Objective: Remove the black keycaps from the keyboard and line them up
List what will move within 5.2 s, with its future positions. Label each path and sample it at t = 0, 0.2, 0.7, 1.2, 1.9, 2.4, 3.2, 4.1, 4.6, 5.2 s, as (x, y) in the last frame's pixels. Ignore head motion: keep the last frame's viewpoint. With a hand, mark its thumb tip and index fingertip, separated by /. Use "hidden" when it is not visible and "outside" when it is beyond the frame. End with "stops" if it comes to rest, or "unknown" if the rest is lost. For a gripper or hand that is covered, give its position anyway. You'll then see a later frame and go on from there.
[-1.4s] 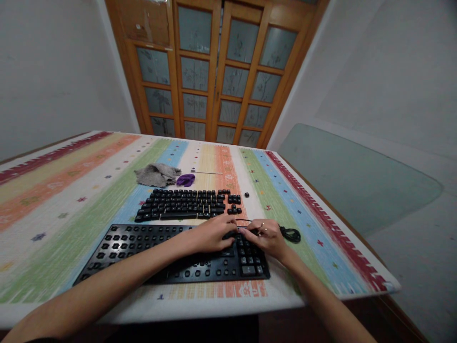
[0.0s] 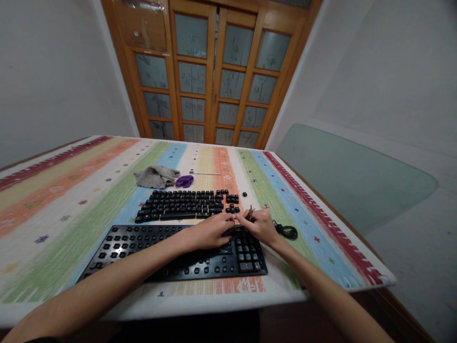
wire keycap puller: (248, 215) (253, 225) (252, 213) (247, 208) (252, 206) (260, 201) (266, 204) (265, 203) (270, 201) (274, 200)
black keycap: hidden hidden hidden hidden (248, 227) (249, 216) (257, 211) (255, 205) (258, 198) (250, 192)
left hand: (228, 238)/(237, 234) (229, 238)/(240, 233) (229, 238)/(237, 236) (229, 238)/(235, 235) (230, 238)/(237, 236) (249, 230)/(252, 211) (258, 222)/(261, 205) (256, 212)/(255, 206) (254, 201)/(255, 200) (249, 195)/(248, 195)
right hand: (236, 216)/(242, 228) (241, 224)/(245, 234) (240, 213)/(246, 227) (237, 209)/(245, 225) (239, 206)/(245, 222) (250, 199)/(251, 211) (266, 195)/(263, 208) (267, 194)/(263, 203) (272, 190)/(268, 199) (277, 188)/(272, 198)

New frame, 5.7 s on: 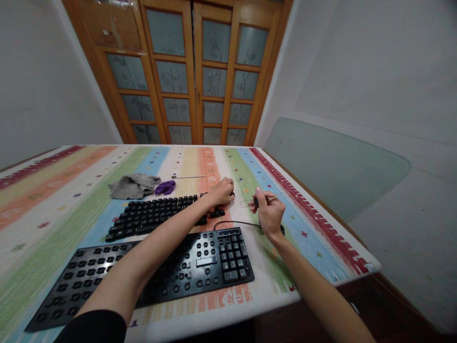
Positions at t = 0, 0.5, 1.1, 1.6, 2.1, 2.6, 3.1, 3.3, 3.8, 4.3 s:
wire keycap puller: (255, 201) (254, 201) (255, 200) (249, 219) (242, 229) (236, 212) (238, 206) (245, 203) (255, 201) (266, 197)
black keycap: hidden hidden hidden hidden hidden hidden (234, 235) (233, 230) (237, 219) (236, 194)
left hand: (232, 195)/(232, 195) (231, 195)/(232, 195) (226, 195)/(229, 192) (227, 247)/(230, 237) (228, 265)/(230, 246) (228, 262)/(227, 249) (230, 258)/(226, 248) (234, 237)/(233, 226) (238, 222)/(235, 219) (238, 196)/(237, 195)
right hand: (256, 189)/(254, 199) (255, 190)/(253, 200) (244, 199)/(246, 208) (238, 225)/(243, 234) (231, 233)/(236, 240) (224, 217)/(236, 229) (228, 210)/(236, 223) (233, 205)/(238, 218) (243, 200)/(246, 213) (254, 193)/(255, 206)

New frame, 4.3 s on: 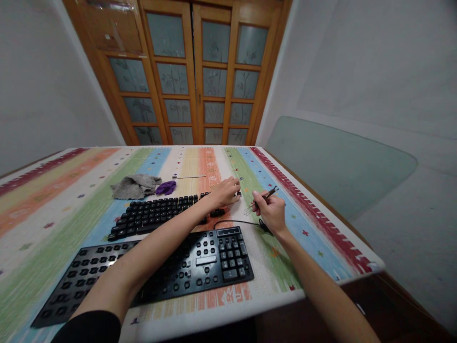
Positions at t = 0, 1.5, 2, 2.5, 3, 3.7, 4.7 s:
wire keycap puller: (266, 196) (260, 221) (258, 224) (245, 224) (243, 210) (257, 206) (272, 201)
black keycap: hidden hidden hidden hidden (238, 238) (242, 231) (245, 192)
left hand: (239, 196)/(238, 195) (235, 221)/(236, 221) (238, 261)/(237, 241) (237, 261)/(237, 239) (239, 260)/(233, 245) (245, 239)/(247, 219) (245, 194)/(244, 193)
right hand: (254, 192)/(254, 206) (249, 222)/(251, 233) (245, 224)/(248, 236) (234, 228)/(241, 237) (231, 214)/(241, 228) (245, 206)/(248, 219) (262, 194)/(260, 207)

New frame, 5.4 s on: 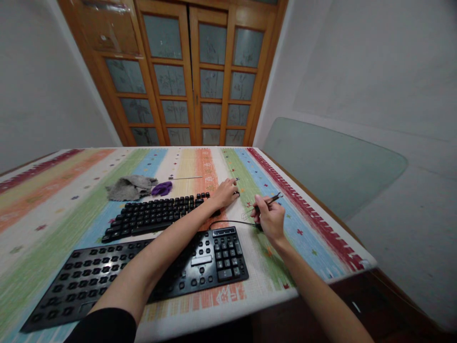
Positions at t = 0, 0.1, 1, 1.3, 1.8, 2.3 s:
wire keycap puller: (268, 201) (268, 201) (267, 201) (267, 201) (251, 214) (232, 233)
left hand: (238, 194)/(237, 195) (238, 195)/(237, 195) (237, 195)/(237, 194) (235, 196)/(236, 191) (214, 216)/(219, 212) (209, 267)/(215, 250)
right hand: (257, 196)/(255, 209) (256, 196)/(255, 209) (254, 196)/(254, 209) (255, 197)/(254, 209) (236, 213)/(239, 226) (218, 235)/(222, 243)

